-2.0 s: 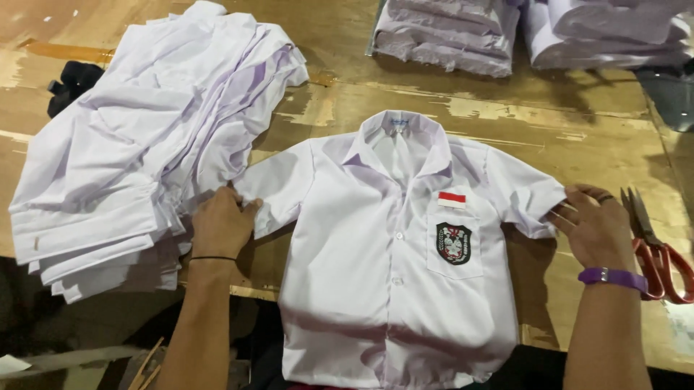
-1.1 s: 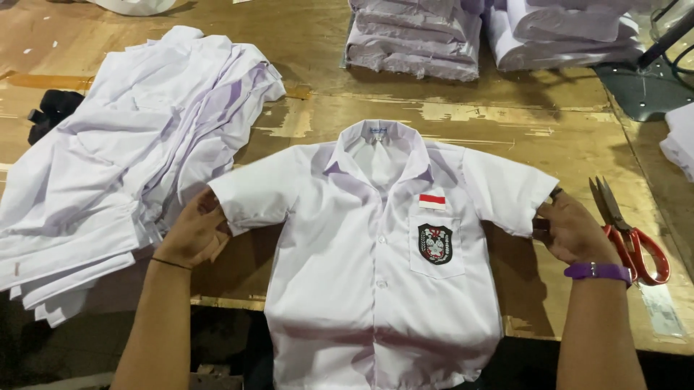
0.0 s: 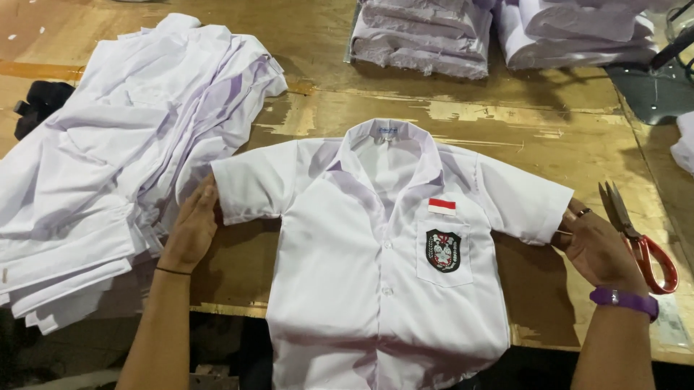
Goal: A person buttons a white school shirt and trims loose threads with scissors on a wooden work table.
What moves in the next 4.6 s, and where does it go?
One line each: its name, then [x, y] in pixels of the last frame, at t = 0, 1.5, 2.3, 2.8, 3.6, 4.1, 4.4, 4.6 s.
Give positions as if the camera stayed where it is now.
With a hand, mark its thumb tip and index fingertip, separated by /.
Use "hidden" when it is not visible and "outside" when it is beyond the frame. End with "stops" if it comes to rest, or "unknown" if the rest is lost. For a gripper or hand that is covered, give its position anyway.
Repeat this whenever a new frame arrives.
left hand: [213, 192]/[221, 169] [227, 214]/[222, 193] [366, 198]/[382, 187] [376, 206]/[381, 198] [371, 200]/[384, 193] [383, 210]/[387, 195] [378, 210]/[382, 195] [371, 202]/[384, 193]
right hand: [566, 219]/[548, 194] [557, 249]/[557, 239] [390, 198]/[404, 202] [397, 204]/[400, 202] [399, 199]/[396, 195] [397, 204]/[403, 196] stops

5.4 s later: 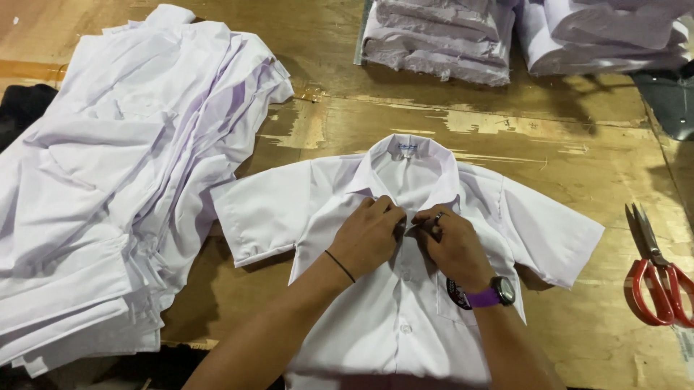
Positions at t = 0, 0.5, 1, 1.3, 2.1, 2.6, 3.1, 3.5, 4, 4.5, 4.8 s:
left hand: [388, 229]/[399, 221] [394, 224]/[401, 216] [397, 224]/[401, 218] [399, 224]/[404, 216] [400, 224]/[404, 220] [407, 228]/[409, 219] [402, 226]/[405, 221] stops
right hand: [416, 225]/[418, 220] [421, 228]/[417, 219] [423, 227]/[425, 215] [420, 223]/[421, 218] [420, 221]/[419, 215] [422, 223]/[427, 201] [421, 225]/[415, 213] [420, 228]/[415, 209] [416, 232]/[412, 209] [420, 231]/[414, 205] [419, 230]/[418, 208]

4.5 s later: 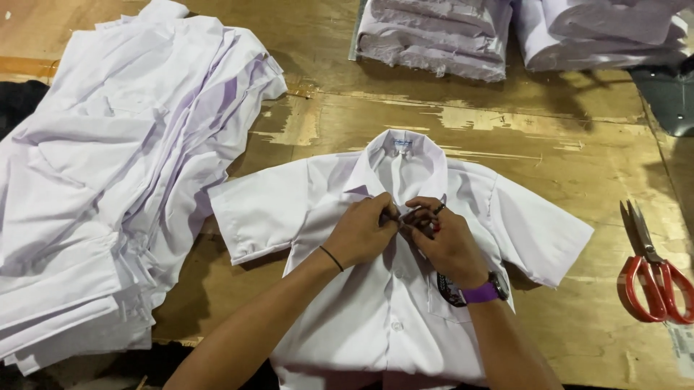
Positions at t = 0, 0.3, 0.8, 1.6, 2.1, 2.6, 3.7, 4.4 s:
left hand: [392, 224]/[394, 220] [392, 226]/[396, 220] [393, 225]/[395, 214] [362, 198]/[369, 172] [372, 191]/[369, 178] [376, 200]/[396, 181] [375, 197]/[395, 163] [396, 177]/[394, 170]
right hand: [412, 229]/[406, 203] [411, 228]/[410, 206] [410, 228]/[411, 209] [433, 207]/[435, 180] [428, 199]/[437, 185] [413, 200]/[428, 176] [425, 199]/[436, 188] [414, 187]/[419, 196]

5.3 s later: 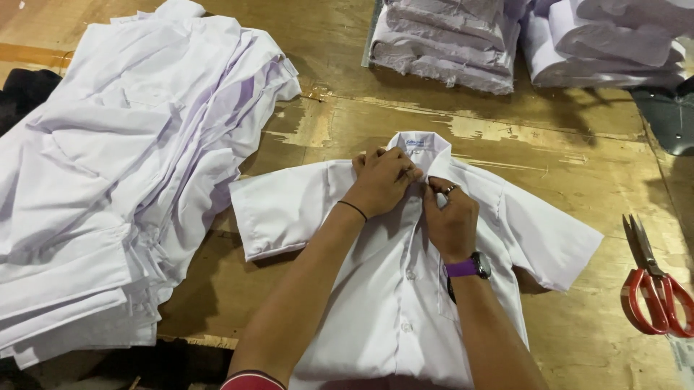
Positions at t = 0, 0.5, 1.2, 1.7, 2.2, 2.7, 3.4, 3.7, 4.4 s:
right hand: [428, 187]/[430, 182] [435, 190]/[430, 193] [437, 192]/[441, 209] [437, 190]/[445, 209] [436, 185]/[445, 207] [438, 183]/[442, 203] [434, 184]/[436, 203] [435, 185]/[440, 207] [434, 189]/[444, 213]

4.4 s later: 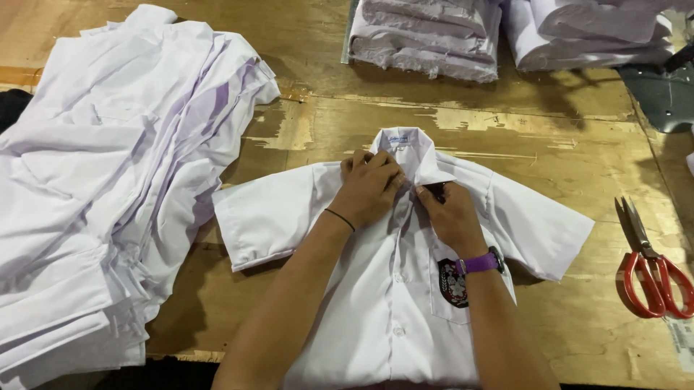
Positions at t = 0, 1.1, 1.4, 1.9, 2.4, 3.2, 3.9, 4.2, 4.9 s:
right hand: [421, 186]/[432, 210] [418, 188]/[426, 205] [418, 190]/[420, 199] [410, 191]/[419, 194] [413, 191]/[420, 196] [416, 190]/[427, 205] [418, 182]/[425, 194] [418, 184]/[429, 201] [417, 192]/[421, 198]

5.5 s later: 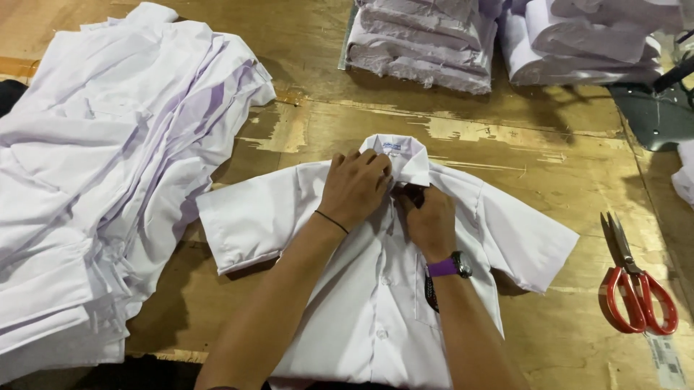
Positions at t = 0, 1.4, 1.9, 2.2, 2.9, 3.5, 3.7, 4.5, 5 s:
left hand: [387, 179]/[383, 173] [381, 195]/[387, 183] [381, 187]/[390, 171] [385, 183]/[393, 171] [390, 180]/[393, 171] [383, 184]/[386, 185] [381, 184]/[386, 185] [381, 185]/[383, 179] [375, 189]/[381, 184]
right hand: [406, 190]/[413, 205] [402, 195]/[412, 212] [433, 188]/[438, 193] [418, 190]/[428, 180] [401, 190]/[406, 177] [394, 191]/[396, 181] [403, 191]/[402, 181] [400, 188]/[404, 176] [396, 188]/[409, 173]

